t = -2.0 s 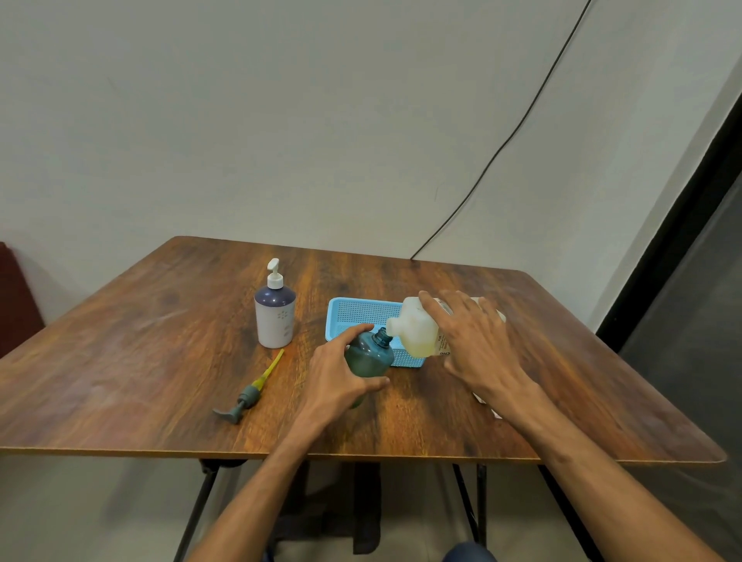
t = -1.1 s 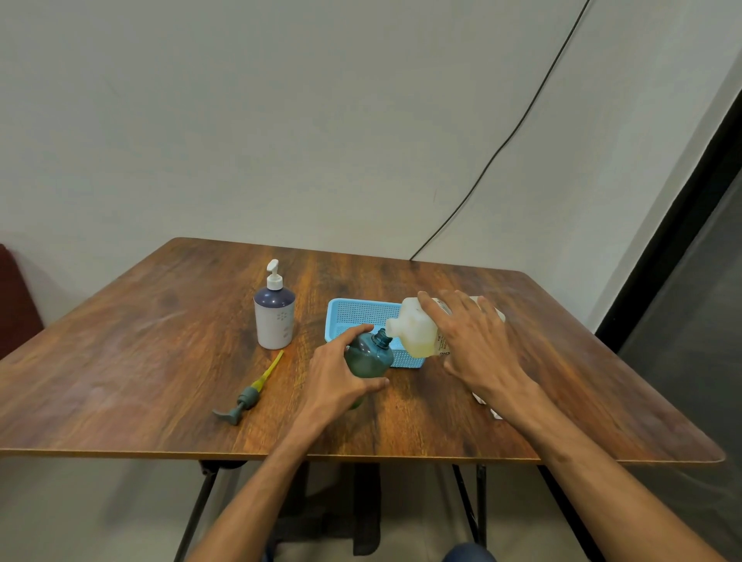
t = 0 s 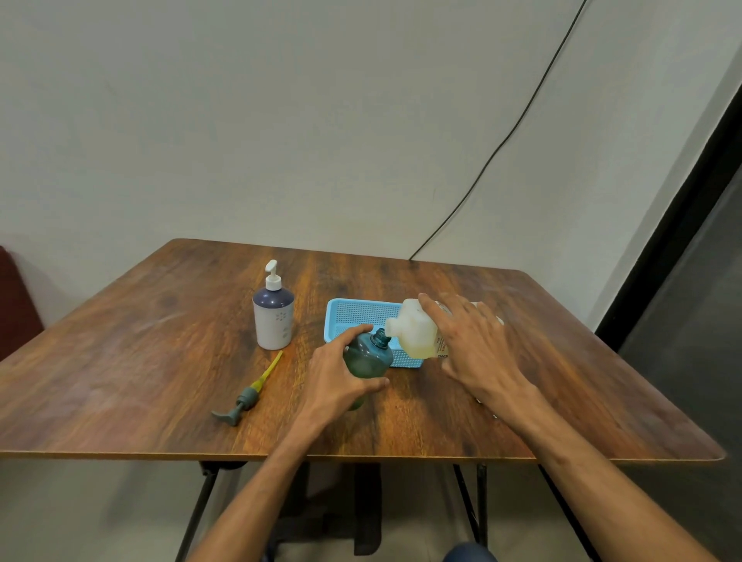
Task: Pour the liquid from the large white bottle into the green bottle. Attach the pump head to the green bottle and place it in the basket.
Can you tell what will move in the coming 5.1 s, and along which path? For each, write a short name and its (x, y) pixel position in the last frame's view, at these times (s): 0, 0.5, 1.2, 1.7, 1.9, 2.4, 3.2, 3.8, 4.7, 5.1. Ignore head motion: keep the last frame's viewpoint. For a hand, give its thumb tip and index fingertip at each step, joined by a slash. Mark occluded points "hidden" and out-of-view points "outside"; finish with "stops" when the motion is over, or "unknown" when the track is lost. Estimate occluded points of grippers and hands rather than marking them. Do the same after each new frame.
large white bottle: (425, 329) (420, 338) (426, 363) (429, 370) stops
green bottle: (366, 358) (363, 363) (353, 365) (351, 374) stops
green pump head with yellow tube: (248, 396) (248, 396) (248, 396) (248, 396) (248, 396) (247, 398) (258, 347) (304, 288) (351, 309) (352, 328)
left hand: (389, 381)/(370, 327) (388, 376)/(367, 325) (381, 379)/(355, 331) (381, 390)/(354, 340) (377, 398)/(346, 337) (269, 401)/(247, 372) (272, 354)/(258, 340) (324, 290)/(310, 287) (365, 324)/(348, 319) (365, 342)/(350, 331)
right hand: (440, 360)/(426, 294) (418, 371)/(423, 303) (397, 375)/(431, 340) (396, 387)/(443, 342) (410, 384)/(459, 344) (354, 397)/(380, 374) (326, 394)/(367, 354) stops

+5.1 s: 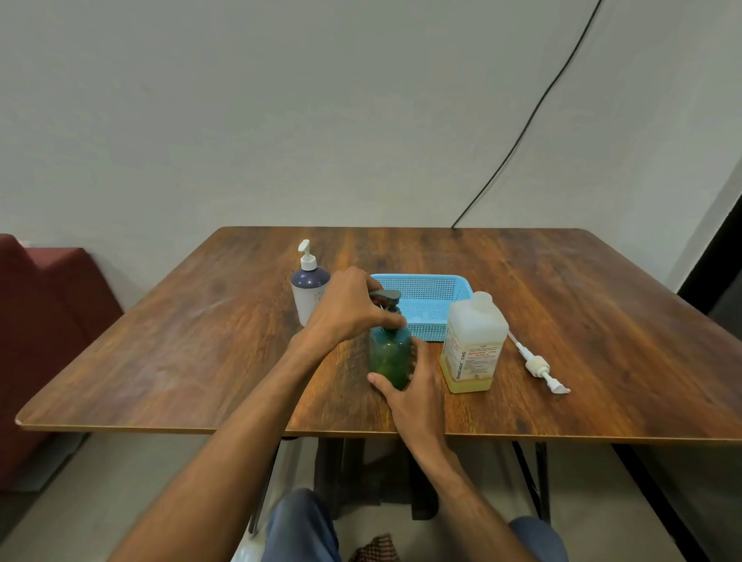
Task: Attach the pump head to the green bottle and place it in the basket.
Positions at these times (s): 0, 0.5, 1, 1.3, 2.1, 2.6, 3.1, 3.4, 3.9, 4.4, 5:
left hand: (403, 318)/(387, 307) (390, 330)/(379, 299) (398, 320)/(396, 309) (389, 320)/(391, 298) (408, 324)/(384, 300) (389, 323)/(390, 301) (397, 323)/(388, 302) (393, 320)/(380, 297) (399, 320)/(401, 304) (401, 321)/(397, 300) (395, 321)/(399, 306)

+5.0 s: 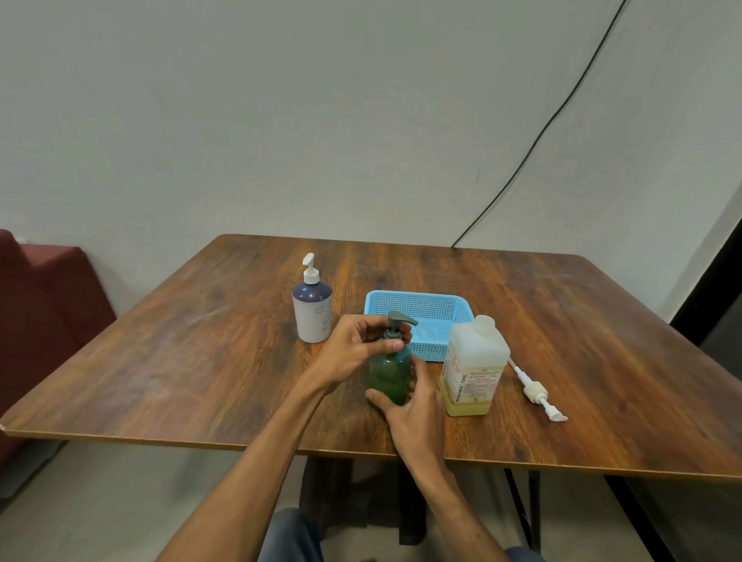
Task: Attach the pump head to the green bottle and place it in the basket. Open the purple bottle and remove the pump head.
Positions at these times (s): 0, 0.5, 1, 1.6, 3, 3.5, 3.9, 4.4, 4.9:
green bottle: (390, 373) (390, 369) (390, 339) (390, 292) (386, 308) stops
green pump head with yellow tube: (394, 329) (393, 330) (400, 305) (397, 263) (391, 279) stops
purple bottle: (312, 312) (312, 312) (312, 312) (312, 312) (312, 312) (312, 312) (312, 312) (314, 311) (339, 323)
white pump head: (311, 273) (311, 273) (311, 273) (311, 273) (311, 273) (311, 273) (311, 273) (313, 275) (338, 282)
left hand: (398, 341)/(403, 325) (390, 347)/(387, 313) (350, 325)/(349, 306) (340, 322)/(338, 306) (342, 329)/(339, 313) (309, 311)/(303, 296) (316, 306)/(288, 279) (318, 304)/(304, 277) (344, 321)/(322, 286)
right hand: (364, 390)/(405, 350) (367, 390)/(401, 347) (359, 355)/(403, 324) (363, 302)/(406, 283) (369, 319)/(403, 294) (366, 305)/(387, 283) (325, 322)/(342, 294) (305, 321)/(322, 286) (333, 330)/(359, 292)

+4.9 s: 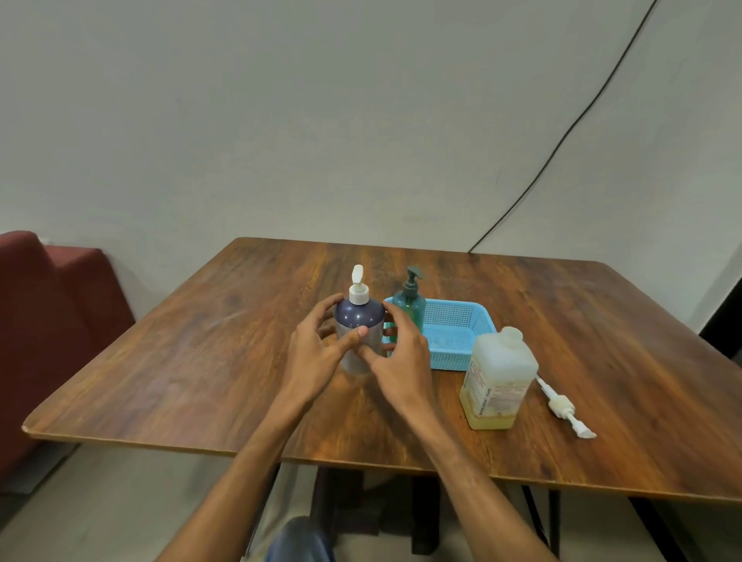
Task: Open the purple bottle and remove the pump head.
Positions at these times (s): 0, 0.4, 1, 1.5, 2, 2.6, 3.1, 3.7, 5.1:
purple bottle: (358, 333) (403, 383) (406, 385) (409, 384) (408, 384) (406, 382) (405, 383) (404, 382) (408, 376)
white pump head: (358, 291) (404, 337) (409, 340) (410, 339) (410, 336) (396, 304) (323, 307) (327, 381) (335, 386)
left hand: (365, 331)/(342, 295) (411, 378)/(389, 336) (409, 347)/(413, 325) (427, 350)/(423, 325) (415, 344)/(414, 324) (415, 312)/(390, 301) (338, 315)/(316, 296) (339, 380)/(334, 373) (438, 393)/(385, 336)
right hand: (353, 341)/(380, 301) (393, 387)/(425, 345) (384, 399)/(420, 350) (386, 398)/(422, 348) (385, 399)/(421, 352) (385, 401)/(422, 356) (385, 403)/(427, 355) (384, 401)/(428, 354) (473, 382)/(551, 362)

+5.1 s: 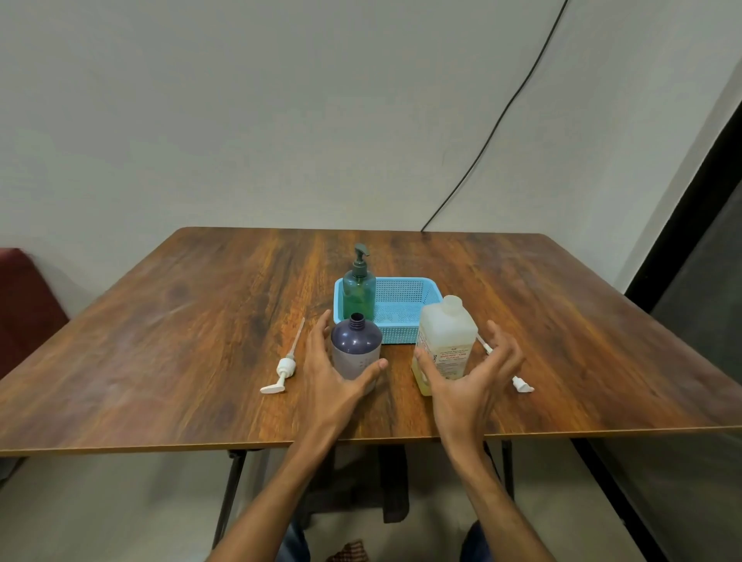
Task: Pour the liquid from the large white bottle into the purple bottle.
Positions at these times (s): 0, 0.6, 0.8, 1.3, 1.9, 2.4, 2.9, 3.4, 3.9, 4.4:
large white bottle: (445, 344) (444, 338) (447, 320) (440, 310) (440, 307) (440, 305) (440, 303) stops
purple bottle: (356, 349) (364, 351) (369, 340) (377, 328) stops
left hand: (386, 363)/(333, 313) (395, 362)/(357, 315) (401, 357)/(364, 307) (400, 349)/(367, 305) (396, 349)/(368, 301) (401, 354)/(370, 303) (400, 350)/(368, 305) (393, 349)/(366, 305) (397, 355)/(370, 302) (399, 350)/(370, 304)
right hand: (418, 349)/(488, 324) (416, 358)/(451, 318) (427, 352)/(450, 299) (442, 343)/(447, 282) (453, 343)/(448, 281) (458, 341)/(446, 281) (457, 334)/(445, 274) (455, 332)/(443, 273) (455, 331)/(443, 273) (460, 327)/(444, 270)

